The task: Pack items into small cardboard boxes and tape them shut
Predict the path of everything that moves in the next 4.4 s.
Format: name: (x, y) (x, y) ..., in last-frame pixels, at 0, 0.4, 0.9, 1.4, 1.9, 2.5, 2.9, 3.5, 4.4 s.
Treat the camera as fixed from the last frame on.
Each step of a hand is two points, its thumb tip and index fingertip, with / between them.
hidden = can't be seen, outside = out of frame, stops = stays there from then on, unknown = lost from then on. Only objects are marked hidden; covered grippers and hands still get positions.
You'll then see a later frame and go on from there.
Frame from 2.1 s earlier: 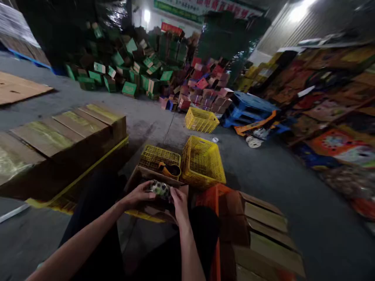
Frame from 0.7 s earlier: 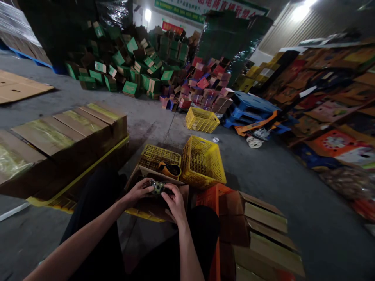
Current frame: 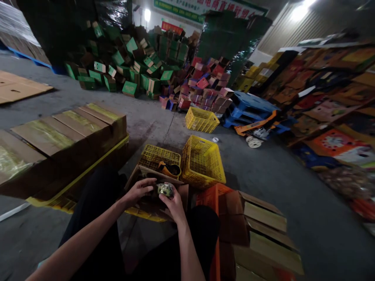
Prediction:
left hand: (153, 187)/(156, 180) (154, 190)/(157, 186) (154, 188)/(152, 189) (153, 186)/(152, 187) (156, 194)/(162, 185) (156, 194)/(160, 185) (156, 192)/(160, 187) (155, 186)/(157, 185) (155, 188)/(158, 183)
right hand: (161, 194)/(164, 183) (166, 190)/(166, 181) (168, 189)/(166, 185) (162, 194)/(163, 184) (163, 192)/(163, 184) (167, 190)/(166, 187) stops

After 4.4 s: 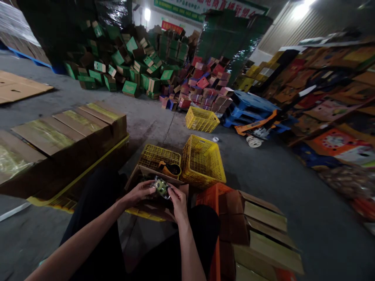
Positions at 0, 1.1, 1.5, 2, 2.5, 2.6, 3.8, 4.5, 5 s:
left hand: (155, 188)/(158, 182) (154, 192)/(157, 176) (154, 188)/(157, 180) (154, 189)/(158, 181) (154, 193)/(157, 180) (154, 194)/(157, 181) (151, 182)/(152, 176) stops
right hand: (169, 187)/(167, 183) (163, 190)/(164, 184) (163, 191)/(164, 182) (163, 192)/(167, 179) (163, 192)/(165, 182) (163, 193)/(164, 182) (163, 200)/(161, 201) unknown

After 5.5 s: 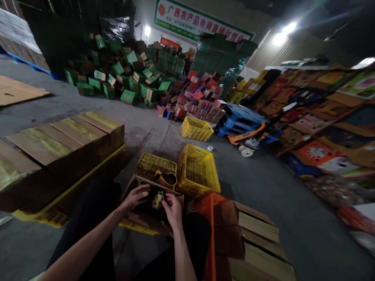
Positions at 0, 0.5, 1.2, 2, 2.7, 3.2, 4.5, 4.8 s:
left hand: (149, 192)/(150, 186) (155, 195)/(159, 191) (154, 191)/(160, 191) (154, 194)/(159, 198) (152, 193)/(155, 188) (152, 197)/(154, 187) (153, 201)/(154, 189) (154, 203)/(156, 187)
right hand: (163, 200)/(164, 194) (169, 197)/(170, 190) (166, 196)/(169, 199) (168, 195)/(167, 191) (171, 195)/(170, 192) (170, 196)/(170, 191) (162, 199)/(163, 190) (159, 201)/(161, 192)

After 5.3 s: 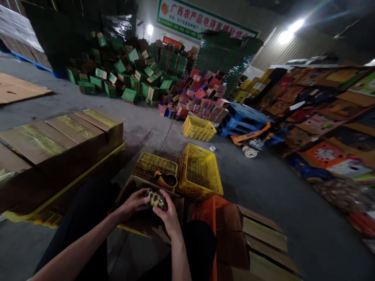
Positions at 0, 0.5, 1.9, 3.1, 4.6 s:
right hand: (155, 208)/(160, 191) (157, 206)/(160, 194) (153, 205)/(152, 203) (162, 200)/(160, 198) (166, 196)/(164, 192)

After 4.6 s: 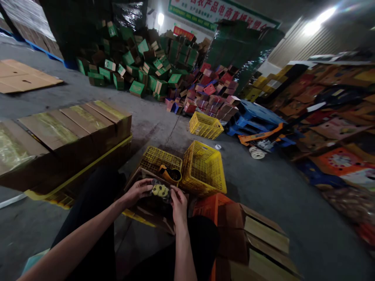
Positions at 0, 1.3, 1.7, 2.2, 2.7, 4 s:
right hand: (172, 189)/(170, 186) (171, 190)/(168, 189) (171, 189)/(168, 190) (164, 193)/(168, 182) (167, 190)/(166, 184) (170, 187)/(165, 195)

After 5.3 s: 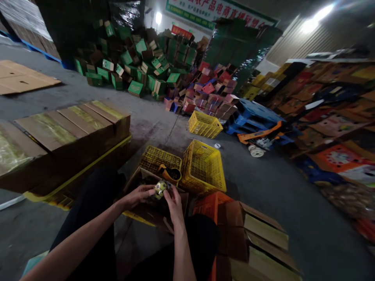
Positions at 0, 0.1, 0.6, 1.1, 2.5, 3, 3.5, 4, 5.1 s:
left hand: (155, 191)/(161, 188) (155, 192)/(161, 188) (156, 194)/(159, 186) (156, 199)/(160, 185) (156, 194)/(159, 184) (150, 183)/(150, 176) (149, 183)/(148, 179) (149, 185)/(149, 180) (152, 187)/(153, 186)
right hand: (165, 190)/(166, 182) (165, 190)/(167, 181) (167, 189)/(165, 184) (172, 187)/(168, 185) (166, 189)/(163, 188) (164, 190)/(164, 188) (156, 204)/(151, 199) (155, 203)/(154, 191) (165, 191)/(167, 186)

